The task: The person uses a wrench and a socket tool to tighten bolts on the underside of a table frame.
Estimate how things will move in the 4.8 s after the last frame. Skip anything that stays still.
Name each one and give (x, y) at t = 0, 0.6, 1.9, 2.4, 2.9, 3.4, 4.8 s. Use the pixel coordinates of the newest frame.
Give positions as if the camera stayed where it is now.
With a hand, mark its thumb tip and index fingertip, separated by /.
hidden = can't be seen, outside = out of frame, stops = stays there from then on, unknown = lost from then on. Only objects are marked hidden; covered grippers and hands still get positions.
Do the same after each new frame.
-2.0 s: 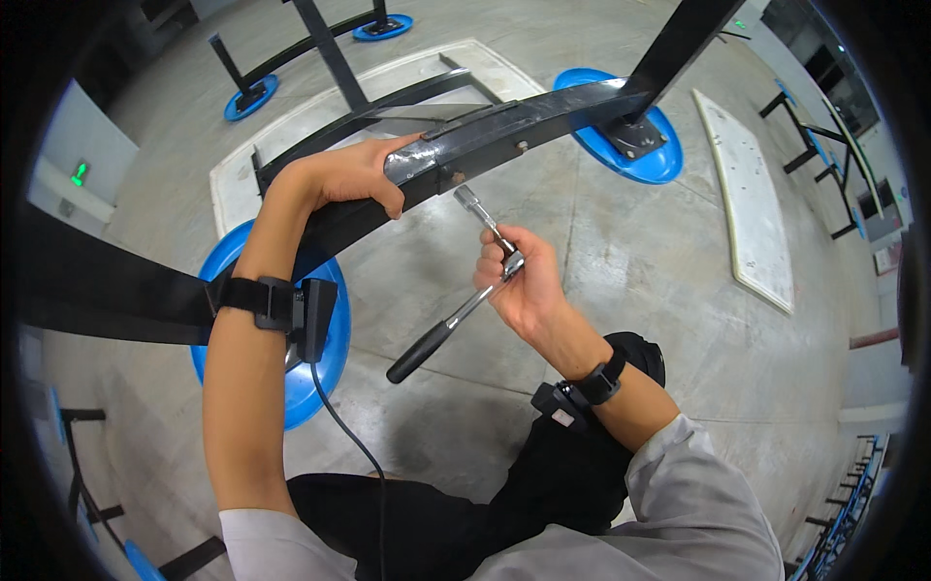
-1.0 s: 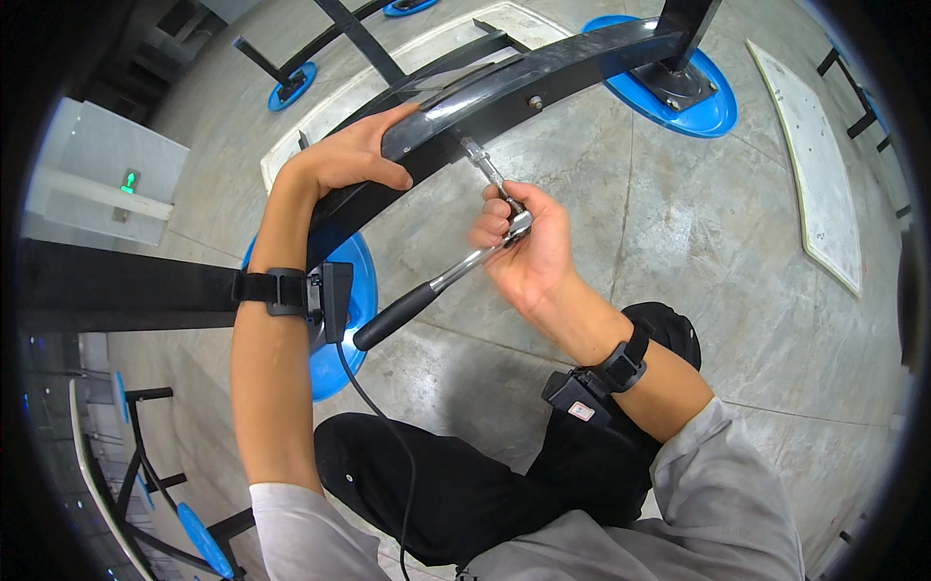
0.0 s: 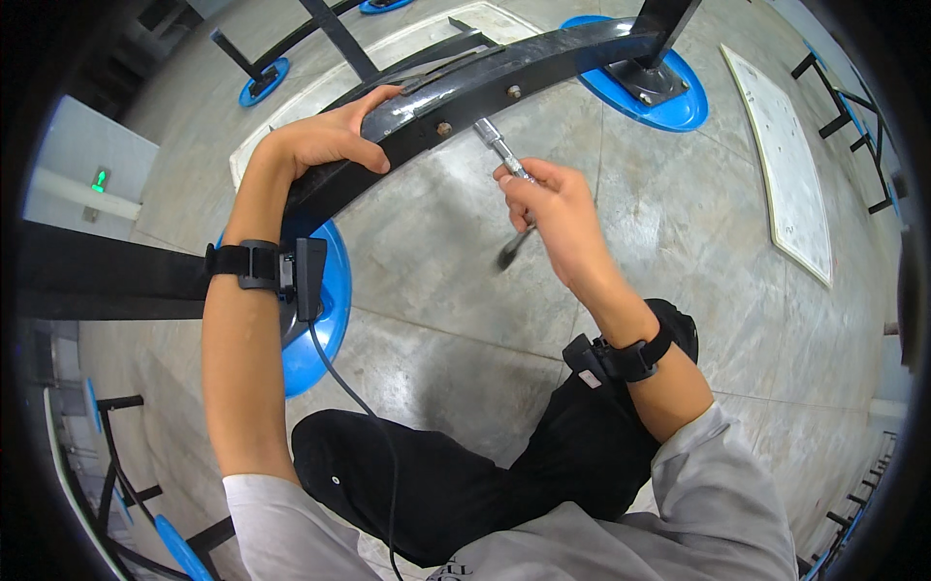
ratchet socket wrench with black grip: (516, 189) (460, 243) (472, 244) (464, 237) (530, 185) (480, 246) (499, 195)
right hand: (509, 185)/(506, 191) (489, 169)/(470, 176) (490, 172)/(472, 182) (493, 163)/(476, 170) (477, 189)/(484, 200) (485, 179)/(464, 190) (466, 198)/(468, 198)

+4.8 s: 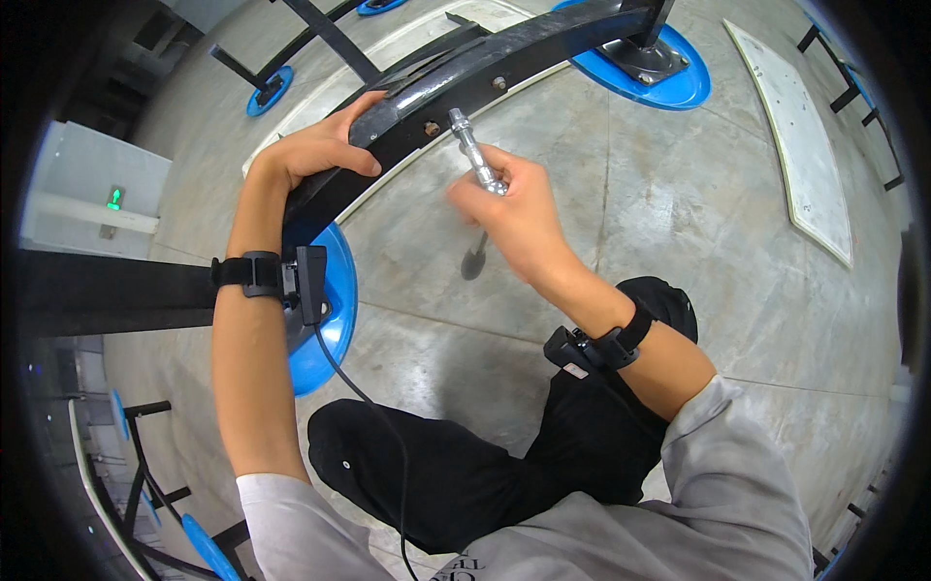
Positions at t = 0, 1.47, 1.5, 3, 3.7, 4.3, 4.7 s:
ratchet socket wrench with black grip: (489, 186) (483, 227) (482, 226) (470, 243) (482, 221) (479, 200) (469, 245)
right hand: (456, 192)/(459, 191) (460, 198)/(443, 195) (458, 194)/(438, 193) (463, 176)/(438, 181) (468, 164)/(442, 168) (453, 203)/(441, 186) (478, 178)/(463, 179)

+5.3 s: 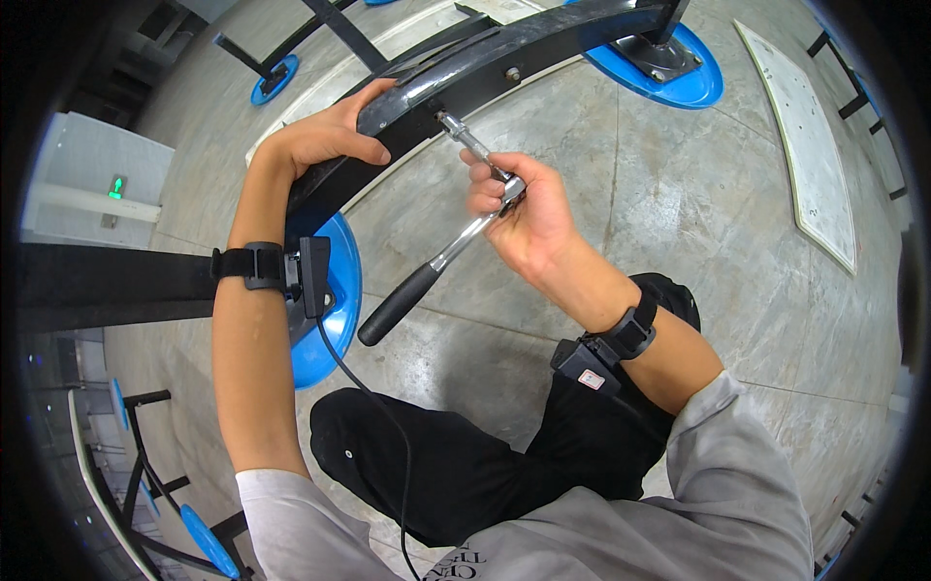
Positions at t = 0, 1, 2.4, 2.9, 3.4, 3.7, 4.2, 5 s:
ratchet socket wrench with black grip: (474, 229) (482, 234) (479, 233) (477, 230) (489, 166) (502, 176) (490, 226) (496, 172)
right hand: (497, 157)/(477, 156) (483, 165)/(465, 163) (483, 166)/(470, 162) (491, 158)/(469, 156) (488, 174)/(485, 153) (494, 180)/(487, 174) (488, 158)/(470, 158) (494, 181)/(489, 158)

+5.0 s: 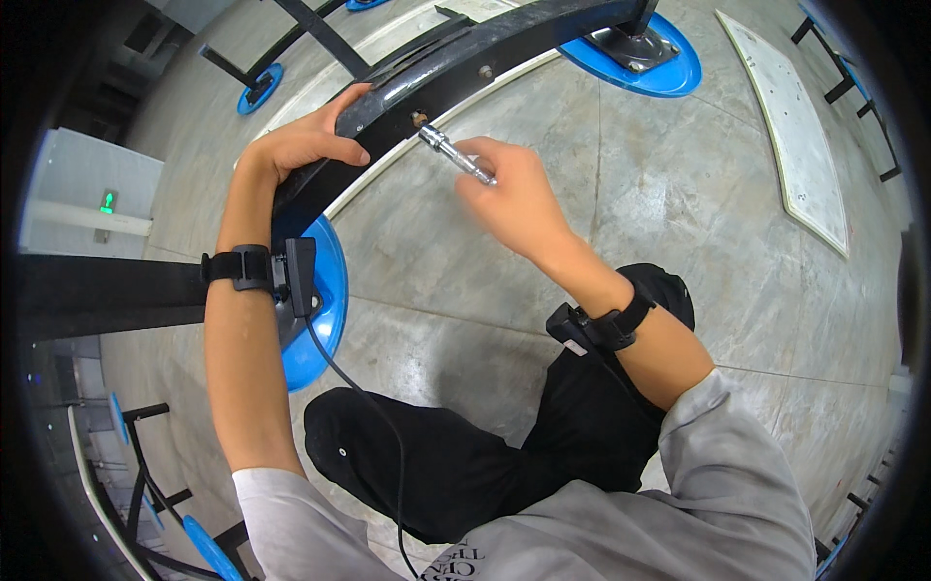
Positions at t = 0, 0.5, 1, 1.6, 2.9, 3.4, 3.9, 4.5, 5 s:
ratchet socket wrench with black grip: (471, 167) (463, 229) (454, 228) (473, 159) (457, 152) (505, 273) (567, 299) (494, 136) (479, 114)
silver combination wrench: hidden hidden hidden hidden hidden hidden hidden (331, 68) (512, 319)
right hand: (469, 176)/(464, 154) (471, 155)/(445, 151) (467, 155)/(436, 149) (468, 167)/(462, 149) (423, 124)/(440, 142) (476, 297)/(486, 290) (523, 325)/(531, 320) (460, 129)/(466, 141) (450, 118)/(453, 129)

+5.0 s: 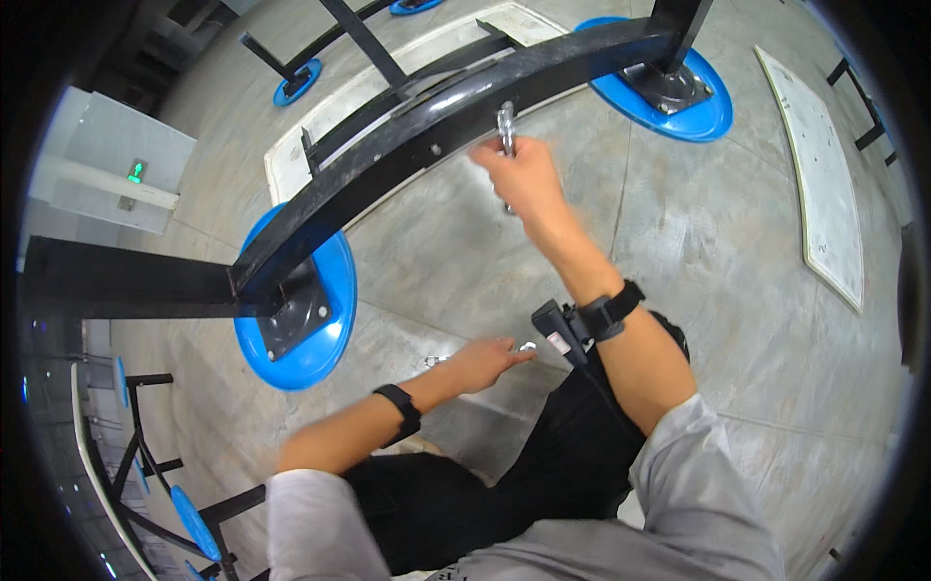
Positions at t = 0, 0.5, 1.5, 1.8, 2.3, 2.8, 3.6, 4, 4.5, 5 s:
ratchet socket wrench with black grip: (508, 150) (505, 146) (496, 138) (499, 136) (530, 187) (590, 239) (546, 185) (512, 137) (527, 191) (660, 202)
silver combination wrench: (521, 349) (509, 342) (483, 353) (483, 353) (483, 353) (483, 353) (507, 328) (491, 278) (445, 64) outside
long steel bolt: (435, 150) (435, 150) hidden hidden (458, 230) (529, 368) (529, 359) (529, 359) (529, 359) hidden
left hand: (497, 364)/(533, 355) (497, 342)/(509, 330) (416, 154)/(413, 110) (417, 99)/(416, 111) (433, 180)/(438, 178) (520, 360)/(518, 355) (500, 348)/(499, 342) (473, 313)/(457, 336) (392, 8)/(400, 2) outside
right hand: (478, 151)/(481, 162) (462, 161)/(472, 166) (445, 152)/(473, 161) (449, 153)/(478, 161) (493, 125)/(506, 142) (544, 164)/(554, 183) (516, 183)/(518, 194) (475, 133)/(484, 170) (496, 137)/(486, 142) (705, 138)/(663, 148)

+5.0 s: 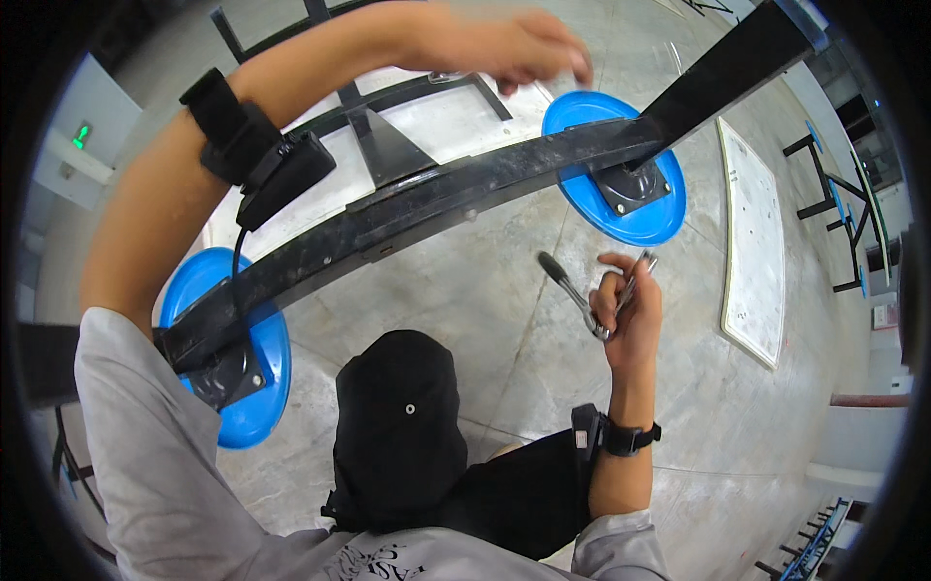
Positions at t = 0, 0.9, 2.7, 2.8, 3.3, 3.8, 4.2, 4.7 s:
ratchet socket wrench with black grip: (594, 312) (555, 272) (582, 293) (655, 286) (561, 299) (472, 336) (457, 324) (448, 316)
silver combination wrench: (458, 77) (492, 73) (556, 118) (561, 119) (578, 120) (571, 132) (576, 131) hidden
left hand: (577, 73)/(581, 83) (525, 118)/(546, 126) (579, 181)/(545, 164) (566, 171)/(534, 153) (560, 158)/(519, 141) (547, 175)/(521, 127) (547, 172)/(526, 124) (567, 169)/(530, 131)
right hand: (653, 260)/(609, 261) (558, 292)/(557, 295) (570, 255)/(569, 263) (637, 249)/(627, 225) (540, 294)/(541, 276) (502, 269)/(468, 257) (493, 259)/(464, 249) (491, 253)/(462, 239)

